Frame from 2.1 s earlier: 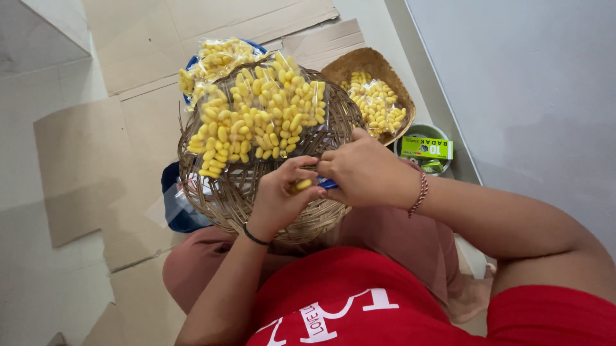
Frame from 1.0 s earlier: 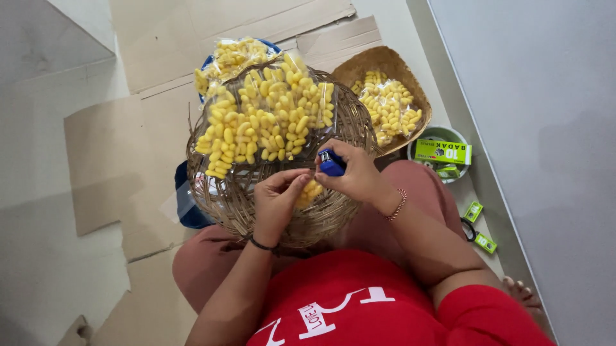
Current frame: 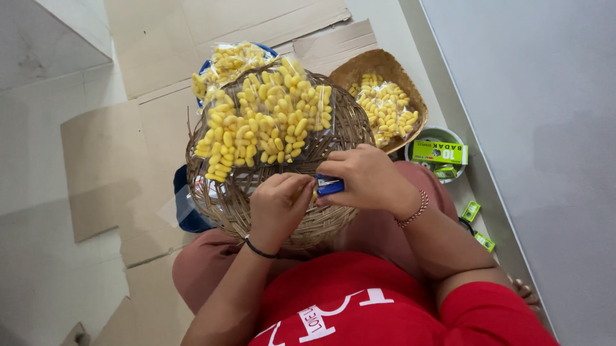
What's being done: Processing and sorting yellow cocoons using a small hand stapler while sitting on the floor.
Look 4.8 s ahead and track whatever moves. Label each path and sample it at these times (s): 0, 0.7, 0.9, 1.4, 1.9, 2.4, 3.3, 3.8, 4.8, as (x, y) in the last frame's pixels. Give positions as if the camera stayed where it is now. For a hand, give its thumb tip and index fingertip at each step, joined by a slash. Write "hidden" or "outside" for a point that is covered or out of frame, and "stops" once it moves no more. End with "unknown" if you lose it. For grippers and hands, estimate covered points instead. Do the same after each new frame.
blue hand stapler: (329, 185) (328, 189) (328, 190) (325, 199) (322, 199) (317, 207) (307, 202) stops
small plastic packet of yellow cocoons: (314, 194) (307, 194) (305, 194) (306, 199) (304, 198) (282, 165) (313, 166) (310, 166) (307, 166)
left hand: (310, 183)/(312, 181) (312, 185)/(314, 180) (319, 202)/(316, 174) (321, 204)/(315, 184) (314, 198)/(312, 183) (279, 169)/(275, 149) (326, 175)/(312, 161) (321, 180)/(307, 166) (332, 182)/(312, 156)
right hand: (324, 204)/(322, 175) (325, 204)/(332, 180) (327, 201)/(331, 180) (325, 207)/(330, 187) (318, 201)/(328, 186) (315, 220)/(317, 186) (317, 182)/(319, 164) (323, 177)/(323, 167) (313, 180)/(320, 176)

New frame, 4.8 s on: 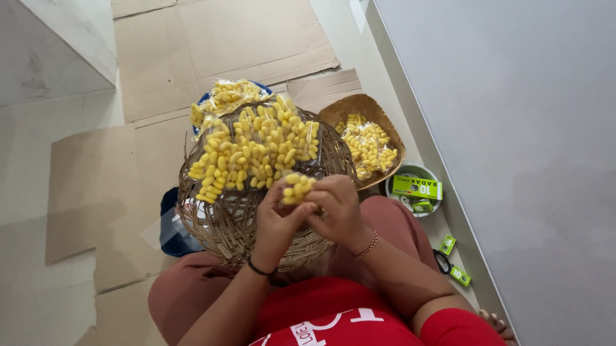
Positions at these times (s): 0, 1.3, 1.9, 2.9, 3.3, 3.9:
small plastic packet of yellow cocoons: (296, 188) (288, 199) (293, 195) (289, 199) (292, 203) (381, 140)
left hand: (318, 205)/(301, 180) (286, 200)/(271, 162) (310, 213)/(283, 168) (294, 199)/(292, 183) (298, 203)/(298, 187) (232, 194)/(235, 182)
right hand: (301, 202)/(307, 199) (302, 218)/(305, 191) (298, 213)/(305, 207) (297, 214)/(300, 193) (296, 216)/(303, 206) (391, 142)/(394, 142)

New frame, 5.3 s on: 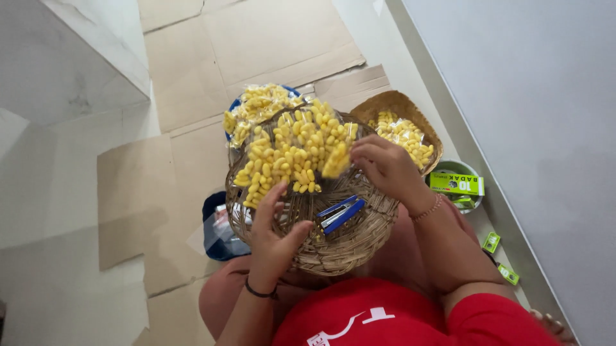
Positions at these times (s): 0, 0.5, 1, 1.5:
small plastic packet of yellow cocoons: (336, 160) (361, 193) (393, 192) (394, 195)
left hand: (313, 220)/(282, 181) (354, 198)/(352, 185) (371, 201)/(364, 188) (372, 206)/(368, 184)
right hand: (355, 158)/(350, 159) (371, 190)/(370, 188) (388, 196)/(385, 184) (385, 202)/(379, 188)

